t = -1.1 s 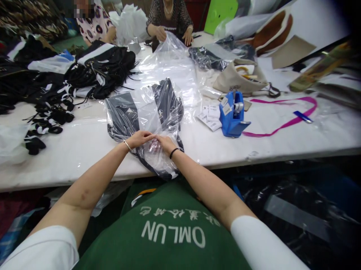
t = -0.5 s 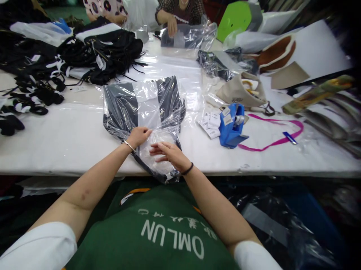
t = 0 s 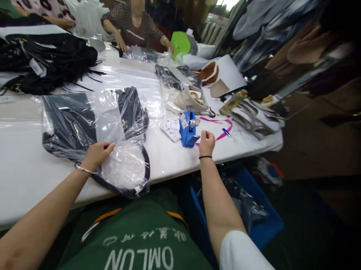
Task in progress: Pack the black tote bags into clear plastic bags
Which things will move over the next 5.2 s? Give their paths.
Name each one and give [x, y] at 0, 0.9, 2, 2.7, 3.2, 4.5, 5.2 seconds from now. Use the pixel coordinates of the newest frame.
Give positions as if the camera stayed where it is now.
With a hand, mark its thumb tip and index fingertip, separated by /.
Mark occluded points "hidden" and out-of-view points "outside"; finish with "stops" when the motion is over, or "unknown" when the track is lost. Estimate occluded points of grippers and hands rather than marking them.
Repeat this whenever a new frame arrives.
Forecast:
black tote bag in clear plastic bag: [104, 129] [102, 127] [104, 130] [104, 127] [105, 131] [69, 144] [78, 146]
left hand: [113, 145]/[111, 151] [114, 145]/[111, 151] [115, 147]/[115, 151] [116, 147]/[114, 151] [115, 147]/[111, 152] [127, 151]/[127, 144] [131, 155]/[133, 151]
right hand: [204, 130]/[201, 133] [198, 138]/[204, 132] [133, 140]/[135, 132] [126, 140]/[131, 130] [136, 149]/[138, 149] [130, 148]/[131, 146] [135, 149]/[133, 151]

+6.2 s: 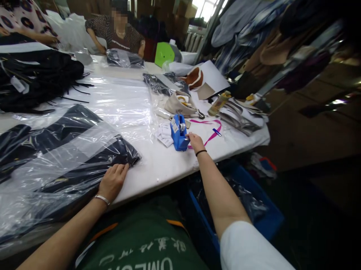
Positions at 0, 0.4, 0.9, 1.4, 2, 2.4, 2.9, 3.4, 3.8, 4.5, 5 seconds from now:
black tote bag in clear plastic bag: [65, 157] [60, 161] [44, 171] [38, 173] [37, 181] [34, 187] [48, 166] [44, 172] [28, 175] [20, 181] [20, 181]
left hand: [123, 173]/[129, 166] [124, 172]/[129, 165] [126, 171]/[128, 164] [126, 165]/[128, 161] [111, 197]/[118, 184] [108, 211]/[115, 202] outside [111, 180]/[113, 168] [86, 208]/[93, 194] [86, 211]/[97, 192] [93, 215]/[93, 194]
right hand: [190, 131]/[187, 135] [189, 142]/[188, 144] [132, 165]/[138, 169] [132, 166]/[136, 165] [121, 162]/[124, 167] [93, 145]/[100, 142] [50, 228]/[59, 220] [119, 162]/[117, 167] [105, 187]/[97, 189] [95, 189]/[101, 191] [91, 182]/[103, 186]

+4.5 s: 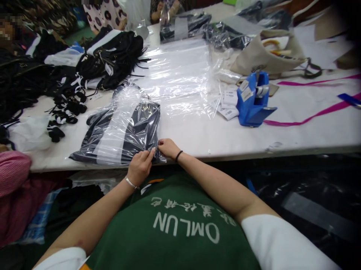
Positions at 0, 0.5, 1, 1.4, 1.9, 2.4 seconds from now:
black tote bag in clear plastic bag: [117, 130] [117, 129] [124, 128] [125, 127] [120, 133] [119, 132]
left hand: [150, 159]/[156, 147] [154, 163]/[154, 147] [158, 159]/[166, 151] stops
right hand: [154, 147]/[158, 149] [152, 140]/[160, 145] [222, 116]/[218, 120] [272, 94]/[264, 101] [250, 121]/[254, 125] [162, 147]/[171, 145]

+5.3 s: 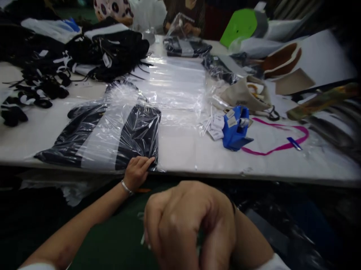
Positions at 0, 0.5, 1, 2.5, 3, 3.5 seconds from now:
black tote bag in clear plastic bag: [106, 133] [108, 133] [109, 130] [141, 140] [267, 149] outside
left hand: [146, 168]/[154, 158] [148, 168]/[155, 158] [149, 160]/[153, 148] unknown

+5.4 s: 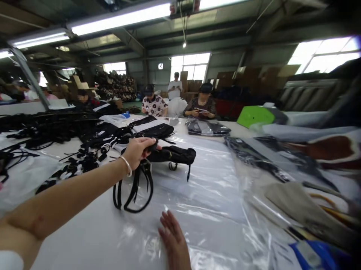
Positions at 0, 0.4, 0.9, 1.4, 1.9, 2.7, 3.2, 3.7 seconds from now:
black tote bag with white paper band: [161, 153] [170, 214] [163, 214] [158, 260] [163, 253] [162, 268] [166, 261] [168, 258]
left hand: [158, 140]/[157, 144] [161, 188]/[161, 190] [126, 231]/[122, 233] outside [119, 243]/[121, 239] [119, 268]/[124, 266] [125, 212]/[131, 211] [130, 211]/[129, 211]
right hand: [170, 227]/[169, 213] [237, 252]/[203, 236] [204, 251]/[209, 244] outside outside [130, 239]/[133, 247] [133, 241]/[139, 257] [136, 242]/[145, 259]

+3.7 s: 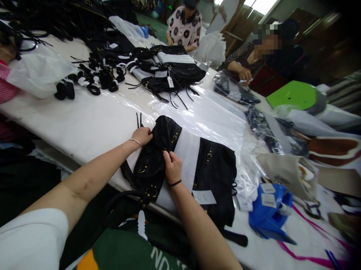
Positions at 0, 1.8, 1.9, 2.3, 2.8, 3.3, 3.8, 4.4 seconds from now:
black tote bag with white paper band: [184, 168] [182, 175] [182, 177] [182, 175] [181, 174] [183, 173] [180, 167] [175, 170]
left hand: [152, 136]/[150, 135] [166, 135]/[173, 131] [162, 139]/[169, 137] [151, 162]/[151, 162] [143, 165]/[139, 171] [153, 156]/[156, 145] [153, 153]/[155, 143] [148, 143]/[138, 144]
right hand: [165, 153]/[169, 164] [158, 121]/[164, 127] [158, 120]/[165, 127] [159, 119]/[165, 126] [158, 118]/[164, 126] [164, 115]/[165, 121] [200, 136]/[200, 129] [218, 194]/[218, 189]

